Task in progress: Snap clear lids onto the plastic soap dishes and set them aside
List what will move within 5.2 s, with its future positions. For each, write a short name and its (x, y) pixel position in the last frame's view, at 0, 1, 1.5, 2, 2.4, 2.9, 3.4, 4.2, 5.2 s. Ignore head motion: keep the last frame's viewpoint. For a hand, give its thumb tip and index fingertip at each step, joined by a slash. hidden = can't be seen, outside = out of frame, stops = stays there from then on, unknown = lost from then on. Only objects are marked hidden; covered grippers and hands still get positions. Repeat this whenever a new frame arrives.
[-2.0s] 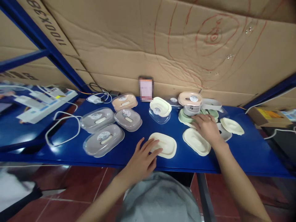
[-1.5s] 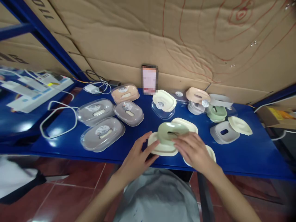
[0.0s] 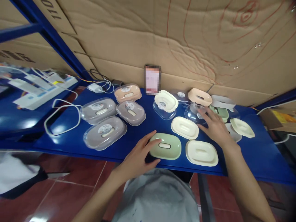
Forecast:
green slotted soap dish insert: (165, 146) (166, 146) (166, 146) (165, 146) (164, 146) (124, 119) (102, 111) stops
clear lid with sticker: (196, 113) (197, 113) (191, 118) (166, 144) (167, 145) (123, 116) (102, 108) stops
cream soap dish base: (202, 153) (202, 153) (202, 153) (202, 153) (202, 153) (205, 155) (196, 154) (166, 146) (162, 145)
peach slotted soap dish insert: (200, 97) (200, 97) (200, 97) (200, 97) (200, 97) (200, 97) (200, 97) (199, 96) (164, 143)
left hand: (156, 158)/(160, 141) (157, 158)/(160, 138) (157, 158)/(159, 137) (159, 159)/(158, 135) (158, 159)/(160, 136) (124, 134)/(108, 114) (109, 125)/(86, 104) (157, 155)/(157, 152) (157, 156)/(159, 146)
right hand: (199, 123)/(199, 110) (196, 121)/(201, 108) (198, 123)/(198, 114) (170, 158)/(167, 145) (170, 158)/(166, 145) (193, 155)/(192, 146) (185, 162)/(180, 152) (201, 107)/(201, 98) (167, 159)/(157, 154)

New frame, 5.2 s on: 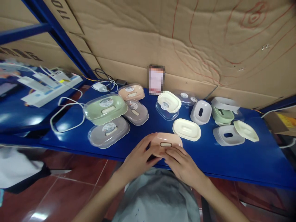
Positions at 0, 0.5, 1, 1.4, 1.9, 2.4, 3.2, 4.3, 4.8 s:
peach slotted soap dish insert: (166, 143) (167, 145) (165, 146) (165, 147) (166, 149) (148, 101) (135, 95) stops
clear lid with sticker: (166, 109) (166, 108) (164, 149) (165, 146) (166, 148) (148, 97) (134, 91) stops
cream soap dish base: (169, 102) (169, 102) (169, 102) (169, 102) (169, 102) (169, 102) (167, 101) (171, 145) (168, 145)
gray slotted soap dish insert: (201, 112) (201, 112) (201, 112) (201, 112) (201, 112) (201, 112) (201, 112) (201, 115) (168, 143)
left hand: (160, 156)/(162, 146) (159, 156)/(161, 146) (157, 155)/(156, 133) (157, 158)/(157, 135) (158, 159)/(160, 138) (154, 150)/(155, 134) (155, 152)/(159, 145) (163, 155)/(168, 147) (162, 153)/(166, 148)
right hand: (170, 160)/(160, 154) (165, 118)/(167, 104) (172, 163)/(166, 146) (172, 160)/(165, 145) (172, 163)/(166, 148) (148, 111)/(151, 95) (161, 113)/(162, 103) (199, 129)/(196, 122) (175, 161)/(172, 154)

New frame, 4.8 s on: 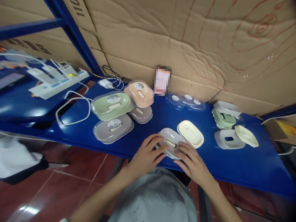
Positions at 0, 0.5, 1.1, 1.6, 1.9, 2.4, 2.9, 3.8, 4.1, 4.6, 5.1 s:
gray slotted soap dish insert: (171, 142) (172, 144) (168, 139) (166, 141) (167, 140) (166, 140) (140, 129) (130, 119) (130, 117) (130, 118) (131, 116)
clear lid with sticker: (187, 101) (189, 100) (171, 134) (167, 138) (167, 138) (167, 137) (140, 126) (130, 116) (129, 115) (129, 116) (131, 114)
cream soap dish base: (191, 133) (191, 133) (191, 133) (191, 133) (191, 133) (191, 133) (191, 133) (191, 133) (191, 133) (182, 135) (177, 137)
left hand: (164, 152)/(168, 147) (163, 152)/(167, 149) (163, 149)/(160, 134) (162, 152)/(164, 136) (160, 152)/(163, 136) (160, 151)/(163, 135) (140, 141)/(135, 127) (131, 129)/(123, 116) (130, 128)/(121, 116) (156, 146)/(160, 137) (136, 129)/(139, 122)
right hand: (177, 161)/(174, 153) (192, 111)/(194, 100) (183, 147)/(182, 136) (179, 154)/(172, 145) (180, 155)/(172, 144) (176, 154)/(172, 143) (174, 153)/(178, 137) (163, 100)/(160, 92) (171, 111)/(167, 101) (188, 147)/(182, 136) (187, 125)/(184, 117)

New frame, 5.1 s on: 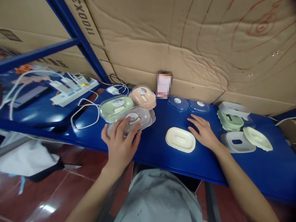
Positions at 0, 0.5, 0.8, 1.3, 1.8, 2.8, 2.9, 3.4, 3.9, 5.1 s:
cream soap dish base: (180, 140) (180, 140) (180, 140) (174, 141) (171, 139) (172, 145) (174, 142) (174, 141) (173, 140) hidden
gray slotted soap dish insert: (237, 142) (237, 142) (237, 142) (237, 142) (231, 142) (185, 135) (174, 141) (174, 141) (172, 141) (127, 98)
clear lid with sticker: (199, 106) (199, 106) (199, 106) (197, 108) (197, 113) (197, 113) (197, 113) (196, 111) (177, 127) (126, 93)
left hand: (139, 133)/(141, 126) (135, 128)/(137, 118) (149, 144)/(156, 138) (164, 149)/(167, 147) (163, 146)/(163, 145) (164, 151)/(170, 135) (164, 151)/(171, 137) (166, 153)/(170, 141) (166, 153)/(160, 125) (127, 109)/(116, 92)
right hand: (189, 128)/(187, 120) (189, 128)/(186, 122) (192, 123)/(189, 115) (195, 122)/(198, 110) (221, 141)/(231, 128) (193, 150)/(186, 142) (186, 152)/(178, 146) (196, 123)/(197, 112) (186, 138)/(183, 126) (195, 129)/(191, 127)

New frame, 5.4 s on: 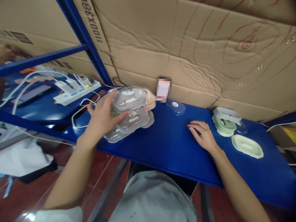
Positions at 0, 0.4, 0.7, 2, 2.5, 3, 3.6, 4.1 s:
green slotted soap dish insert: (224, 125) (224, 125) (219, 123) (177, 137) (174, 137) (172, 136) stops
cream soap dish base: (225, 133) (225, 133) hidden (181, 144) (175, 145) (172, 138) (170, 134) (170, 136)
clear lid with sticker: (176, 107) (176, 107) (176, 107) (176, 107) (176, 107) (176, 107) (176, 107) (184, 125)
left hand: (129, 110)/(117, 90) (162, 151)/(171, 145) (167, 152)/(173, 147) (166, 148)/(169, 143) (165, 149)/(168, 142) (163, 145)/(167, 141) (163, 145)/(164, 139) (163, 145)/(164, 135)
right hand: (191, 129)/(188, 127) (200, 125)/(199, 121) (210, 126)/(211, 123) (192, 132)/(189, 124) (183, 145)/(179, 132) (182, 144)/(176, 135) (180, 121)/(178, 111) (190, 134)/(186, 124)

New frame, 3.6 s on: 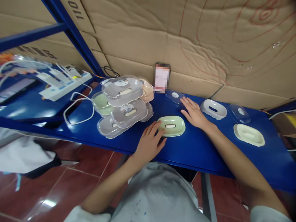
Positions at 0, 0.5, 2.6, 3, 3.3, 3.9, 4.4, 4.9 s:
green slotted soap dish insert: (171, 126) (172, 128) (191, 101) stops
clear lid with sticker: (175, 97) (186, 117) (192, 99) stops
gray slotted soap dish insert: (214, 109) (214, 109) (168, 130) (169, 127) (169, 125) (169, 126) (173, 128) (171, 126)
cream soap dish base: (249, 135) (249, 135) hidden (172, 135) (172, 135) (174, 142) (175, 129) (172, 127)
clear lid with sticker: (240, 113) (240, 113) (240, 113) (235, 112) (229, 113) (210, 112) stops
left hand: (164, 138)/(165, 132) (164, 138)/(165, 128) (168, 143)/(172, 134) (166, 141)/(171, 133) (168, 141)/(171, 129) (168, 141)/(169, 133) (166, 143)/(173, 136) (165, 138)/(166, 133)
right hand: (181, 112)/(179, 102) (192, 126)/(188, 116) unknown

